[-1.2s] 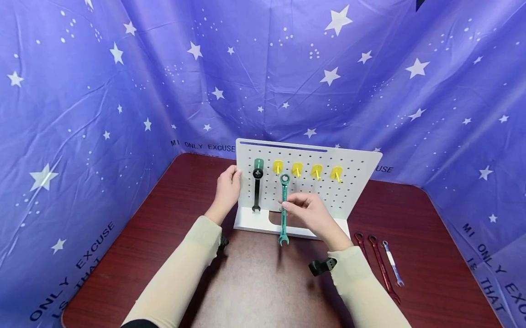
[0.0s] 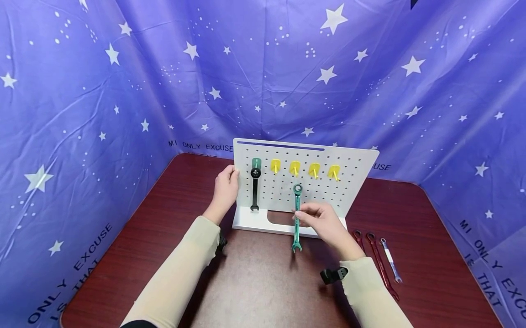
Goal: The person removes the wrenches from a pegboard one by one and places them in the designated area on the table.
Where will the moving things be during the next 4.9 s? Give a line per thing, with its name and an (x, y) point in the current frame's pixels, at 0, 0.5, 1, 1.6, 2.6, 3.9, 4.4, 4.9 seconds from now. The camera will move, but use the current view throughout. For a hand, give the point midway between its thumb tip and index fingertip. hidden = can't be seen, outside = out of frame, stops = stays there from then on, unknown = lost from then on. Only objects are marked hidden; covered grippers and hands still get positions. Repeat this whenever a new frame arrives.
green wrench: (298, 217) (304, 221) (309, 223) (319, 228) (335, 229) (359, 237) (369, 240) (380, 246)
right hand: (299, 215) (306, 218) (311, 220) (321, 224) (338, 225) (363, 232) (372, 236) (385, 241)

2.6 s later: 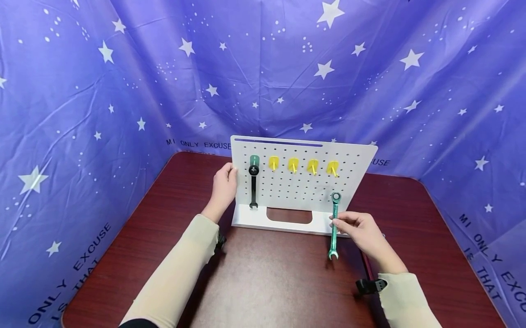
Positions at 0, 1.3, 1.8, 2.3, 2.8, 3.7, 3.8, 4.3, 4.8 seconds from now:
green wrench: (334, 226) (358, 233) (368, 236) (379, 242) (391, 247) (402, 257) (403, 259) stops
right hand: (337, 222) (362, 228) (372, 232) (384, 237) (396, 243) (403, 251) (403, 252) (406, 255) (408, 255)

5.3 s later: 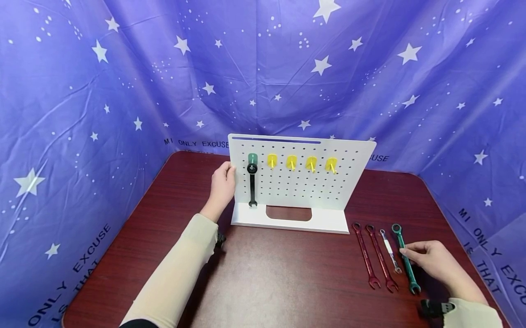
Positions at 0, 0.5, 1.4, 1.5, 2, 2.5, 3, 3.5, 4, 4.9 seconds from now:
right hand: (408, 252) (405, 255) (409, 250) (408, 247) (397, 236) (380, 226) (360, 221) (348, 220) (330, 216) (308, 213)

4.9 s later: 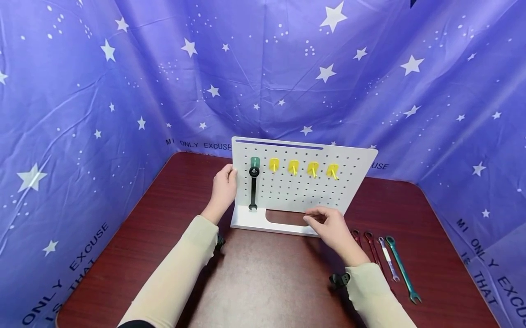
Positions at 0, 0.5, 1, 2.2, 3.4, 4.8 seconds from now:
black wrench: (253, 190) (253, 190) (253, 190) (253, 190) (253, 190) (253, 203)
right hand: (308, 217) (296, 213) (287, 209) (273, 199) (259, 188) (256, 195)

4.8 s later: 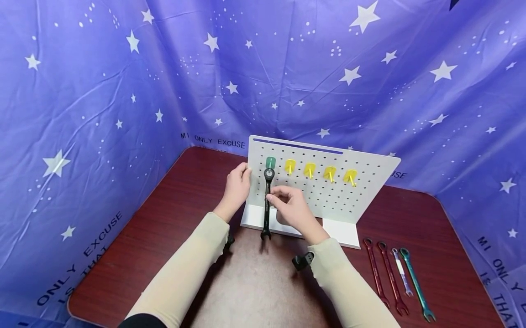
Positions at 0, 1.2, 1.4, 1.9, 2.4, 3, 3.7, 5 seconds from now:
black wrench: (267, 204) (271, 207) (272, 209) (282, 213) (294, 219) (308, 225) (318, 231) (339, 237)
right hand: (271, 196) (274, 199) (277, 201) (286, 206) (298, 212) (313, 218) (324, 222) (345, 228)

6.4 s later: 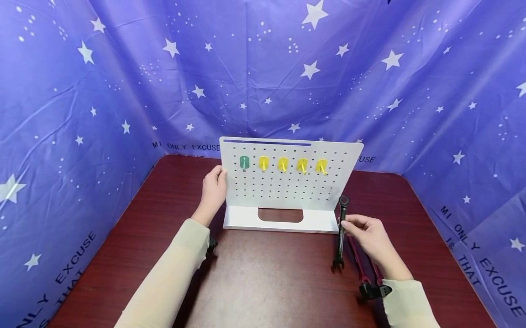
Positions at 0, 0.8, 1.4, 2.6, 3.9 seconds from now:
black wrench: (341, 233) (360, 239) (380, 246) (409, 259) (408, 262)
right hand: (346, 222) (367, 226) (387, 234) (412, 247) (409, 249)

